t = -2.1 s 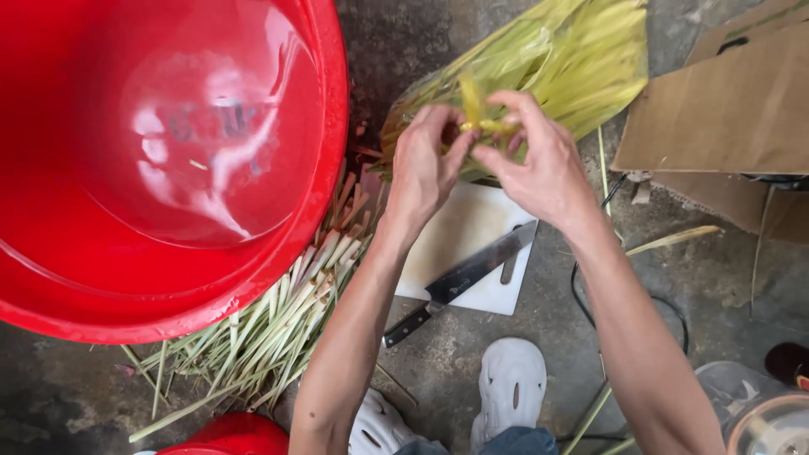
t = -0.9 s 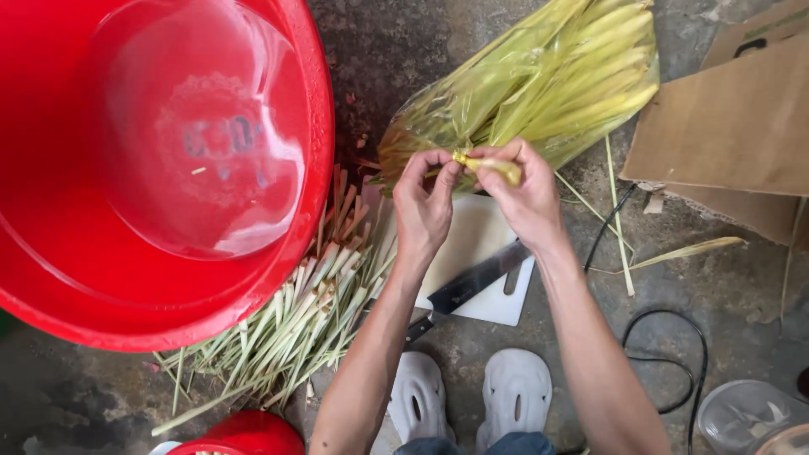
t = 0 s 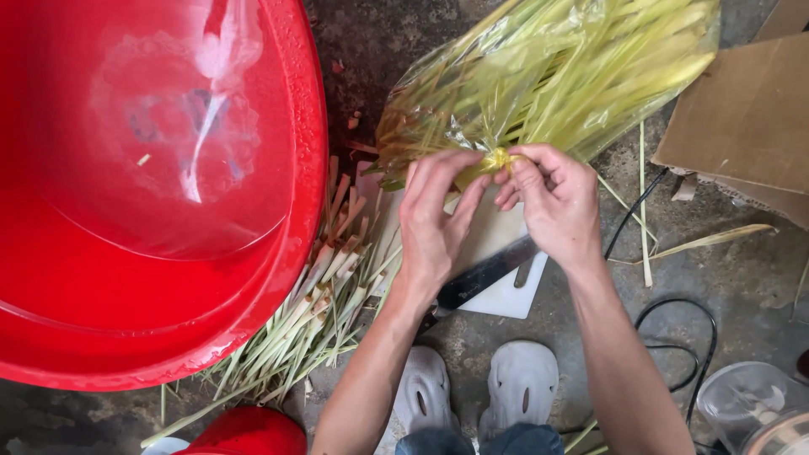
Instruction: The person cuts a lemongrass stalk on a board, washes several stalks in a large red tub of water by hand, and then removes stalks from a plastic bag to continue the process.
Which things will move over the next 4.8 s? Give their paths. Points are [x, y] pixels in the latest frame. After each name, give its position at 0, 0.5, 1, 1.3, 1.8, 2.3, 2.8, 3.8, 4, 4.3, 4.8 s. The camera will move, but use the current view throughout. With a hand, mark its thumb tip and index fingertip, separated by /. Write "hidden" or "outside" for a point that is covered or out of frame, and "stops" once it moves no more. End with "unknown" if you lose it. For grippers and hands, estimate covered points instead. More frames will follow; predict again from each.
yellow plastic bag of lemongrass: [550, 78] [545, 81] [547, 81] [542, 77] [547, 72] [542, 78] [539, 64] [523, 54] [522, 52] [510, 53] [496, 51]
left hand: [483, 185]/[473, 157] [483, 171]/[478, 160] [482, 168]/[469, 146] [475, 147]/[477, 144] [468, 153]/[474, 143] [493, 170]/[482, 148] [439, 54]/[439, 54] [448, 117]/[452, 100] [536, 147]/[531, 140] [530, 102]/[557, 53] [553, 77]/[567, 45]
right hand: [513, 163]/[501, 153] [507, 164]/[496, 157] [509, 158]/[507, 159] [533, 117]/[535, 122] [547, 115]/[539, 132] [515, 169]/[520, 179] [582, 41]/[575, 42] [526, 148]/[521, 135] [537, 139]/[561, 89] [573, 111]/[587, 60] [618, 64]/[630, 46]

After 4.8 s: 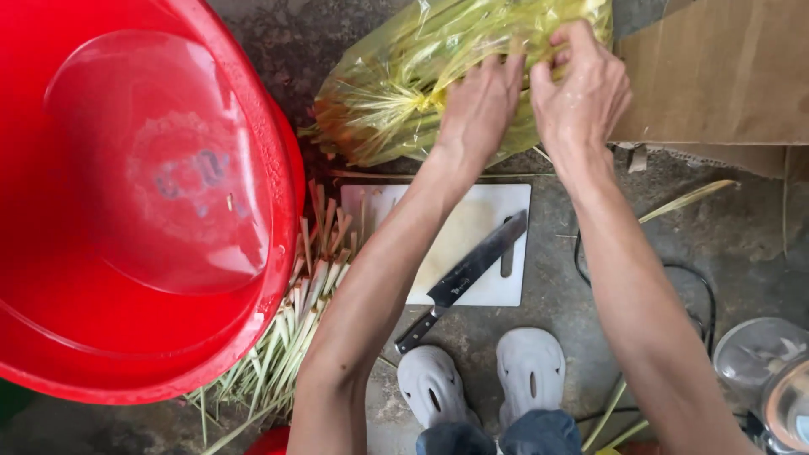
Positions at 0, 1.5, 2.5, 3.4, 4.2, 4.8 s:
yellow plastic bag of lemongrass: [449, 73] [517, 88] [483, 119] [468, 130] [451, 120] [452, 90]
bunch of lemongrass stalks: hidden hidden hidden [525, 148] [528, 151] [526, 130]
right hand: [556, 64]/[560, 47] [607, 159]/[614, 160] [585, 201]/[581, 179] [598, 163]/[595, 138] [586, 155]/[583, 134] [559, 146]/[567, 131]

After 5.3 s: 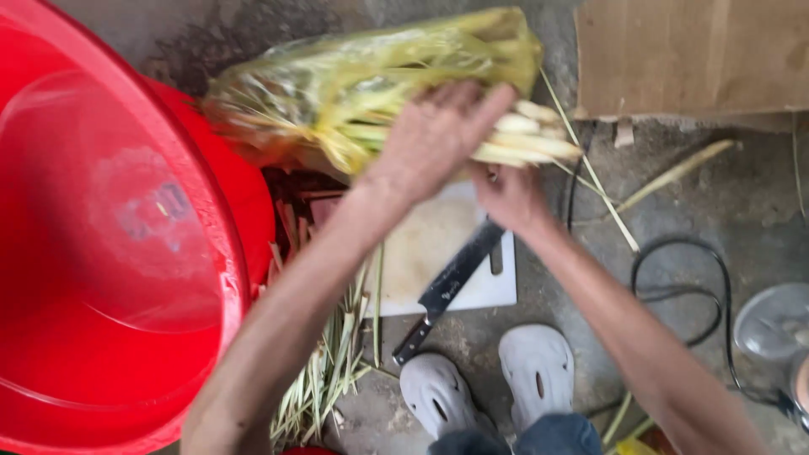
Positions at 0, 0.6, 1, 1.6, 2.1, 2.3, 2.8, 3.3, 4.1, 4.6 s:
yellow plastic bag of lemongrass: [373, 86] [409, 63] [398, 60] [384, 71] [384, 71] [417, 70] [383, 37] [380, 44] [398, 49] [408, 60]
bunch of lemongrass stalks: [474, 133] [496, 128] [600, 202] [669, 145] [598, 281] [586, 297] stops
left hand: [459, 122]/[499, 100] [532, 120]/[562, 108] [725, 275]/[745, 264] [770, 105]/[747, 46] [486, 171]/[485, 166] [437, 92]/[457, 63] [436, 37]/[458, 5] [448, 32]/[462, 14] [451, 97]/[471, 66] [442, 90]/[468, 63]
right hand: [471, 162]/[470, 144] [470, 130]/[476, 125] [465, 158]/[492, 123] [613, 224]/[753, 109] [582, 310]/[624, 266] [541, 285]/[562, 240] [504, 84]/[503, 43] [537, 62]/[534, 13] [519, 127]/[534, 59] [522, 129]/[523, 72]

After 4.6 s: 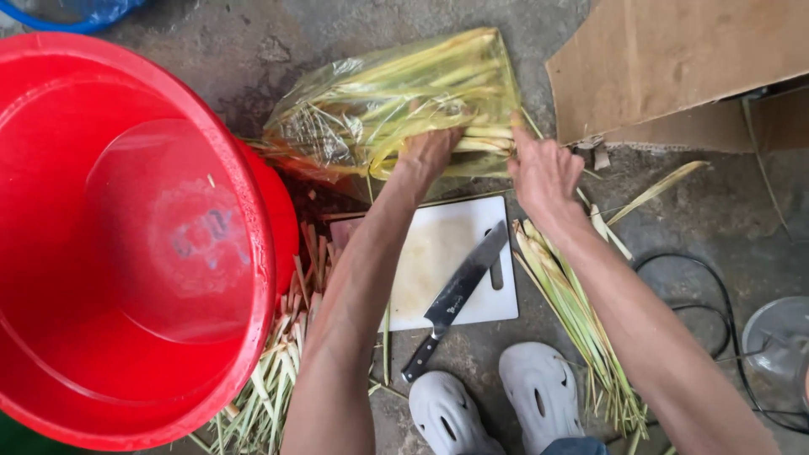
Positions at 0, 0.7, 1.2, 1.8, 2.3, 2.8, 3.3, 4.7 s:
yellow plastic bag of lemongrass: [394, 104] [404, 135] [406, 135] [397, 129] [394, 126] [397, 129] [429, 124] [495, 110]
bunch of lemongrass stalks: [461, 139] [475, 177] [460, 175] [448, 177] [439, 162] [431, 128] [394, 76] [302, 192]
left hand: [445, 128]/[468, 103] [454, 191]/[482, 139] [454, 193]/[475, 139] [445, 175]/[478, 147] [425, 170]/[447, 144] [428, 149]/[442, 123] [428, 98]/[429, 86] [309, 133]/[314, 128]
right hand: [517, 159]/[515, 108] [506, 157]/[504, 135] [506, 144]/[505, 134] [527, 123]/[519, 132] [504, 158]/[503, 151] [500, 174]/[498, 164] [457, 192]/[473, 157] [540, 104]/[559, 57]

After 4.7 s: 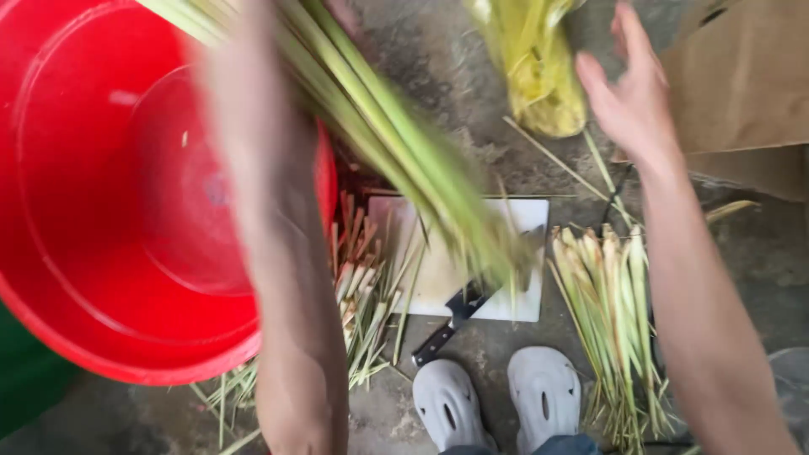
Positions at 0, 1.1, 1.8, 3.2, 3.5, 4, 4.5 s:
yellow plastic bag of lemongrass: [531, 57] [531, 57] [531, 57] [438, 81] [442, 102] [444, 102] [439, 94]
black-handled kitchen knife: [470, 298] [471, 292] [422, 282] stops
bunch of lemongrass stalks: [360, 107] [745, 307] [753, 289] [712, 214] stops
small handful of lemongrass stalks: hidden hidden hidden [526, 155] [566, 147] [543, 160] [492, 124]
left hand: [350, 61]/[353, 58] [468, 353]/[449, 329] [600, 228]/[598, 214] [395, 109]/[414, 94] [392, 117]/[412, 74] [400, 146]/[404, 75] [388, 146]/[405, 89]
right hand: [577, 67]/[604, 18] [702, 289]/[717, 263] [666, 258]/[684, 244] [523, 166]/[506, 156] [557, 154]/[540, 143] [492, 154]/[477, 131] [399, 118]/[398, 98]

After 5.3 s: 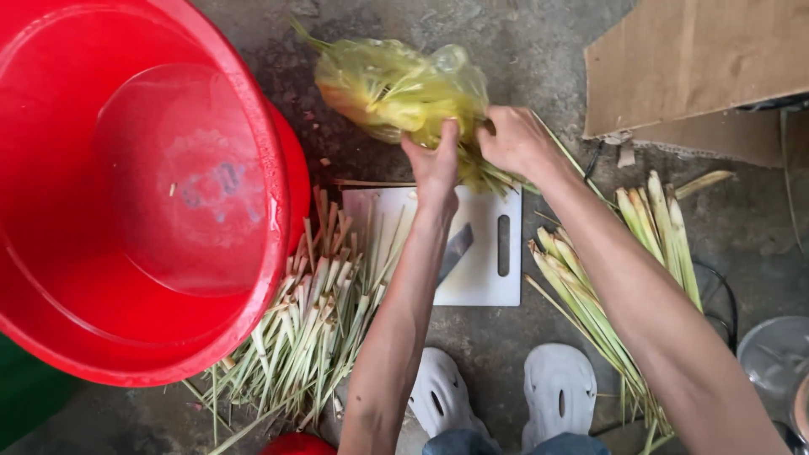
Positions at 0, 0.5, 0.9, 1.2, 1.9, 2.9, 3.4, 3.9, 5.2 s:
yellow plastic bag of lemongrass: [407, 101] [403, 74] [387, 104] [398, 49] [440, 52] stops
black-handled kitchen knife: [451, 257] [451, 257] [451, 257] [451, 257] [451, 257] [451, 257] [451, 257] [451, 257] [386, 299]
single lemongrass stalk: hidden hidden hidden hidden hidden [528, 144] [479, 61] hidden hidden
left hand: [450, 120]/[413, 123] [427, 127]/[451, 115] [407, 132]/[432, 124] [413, 58]/[384, 48] [578, 256]/[579, 249] [553, 213]/[555, 198] [468, 46]/[476, 52] unknown
right hand: [486, 130]/[495, 106] [448, 177]/[457, 129] [496, 210]/[511, 160] [599, 224]/[597, 206] [646, 267]/[656, 255] [511, 133]/[515, 76] [656, 204]/[650, 189] [635, 271]/[645, 265] [529, 286]/[524, 268]

